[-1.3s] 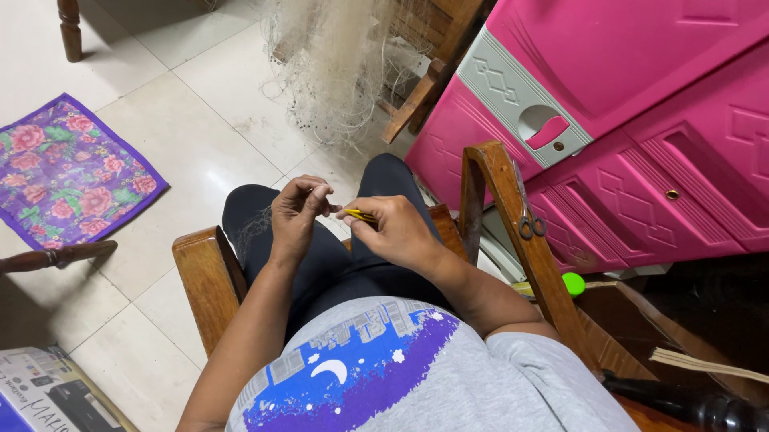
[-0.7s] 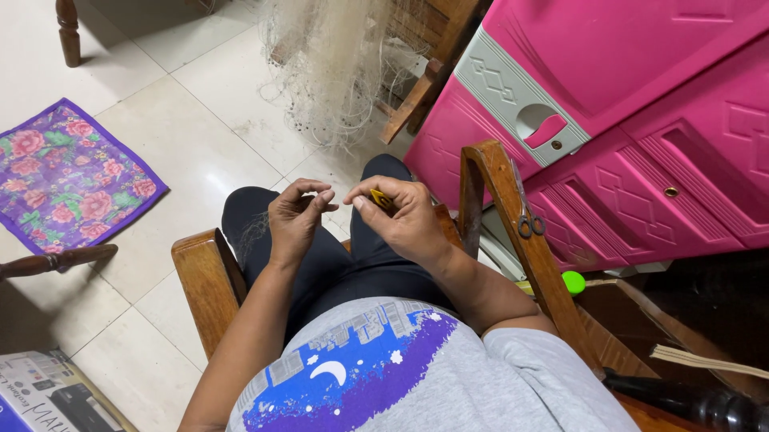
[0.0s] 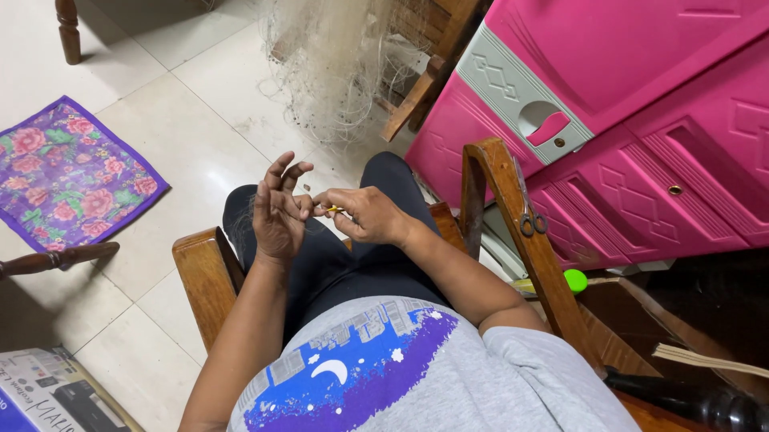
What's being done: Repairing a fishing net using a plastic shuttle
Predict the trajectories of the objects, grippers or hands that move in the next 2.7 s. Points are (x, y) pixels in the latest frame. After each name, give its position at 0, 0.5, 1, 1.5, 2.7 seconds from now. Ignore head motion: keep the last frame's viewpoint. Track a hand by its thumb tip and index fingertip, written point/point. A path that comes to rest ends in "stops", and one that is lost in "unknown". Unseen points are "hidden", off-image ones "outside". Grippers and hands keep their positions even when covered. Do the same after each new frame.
yellow plastic netting shuttle: (336, 210) (361, 196) (371, 181) (360, 192) (323, 118)
small piece of clear nylon netting: (246, 223) (239, 221) (236, 219) (233, 220) (229, 220)
left hand: (262, 182)/(292, 155) (284, 173)/(287, 177) (276, 171)/(282, 179) (261, 171)/(268, 177) (266, 176)/(266, 194)
right hand: (330, 213)/(329, 213) (356, 202)/(355, 199) (364, 186)/(361, 184) (354, 194)/(353, 194) (305, 146)/(291, 144)

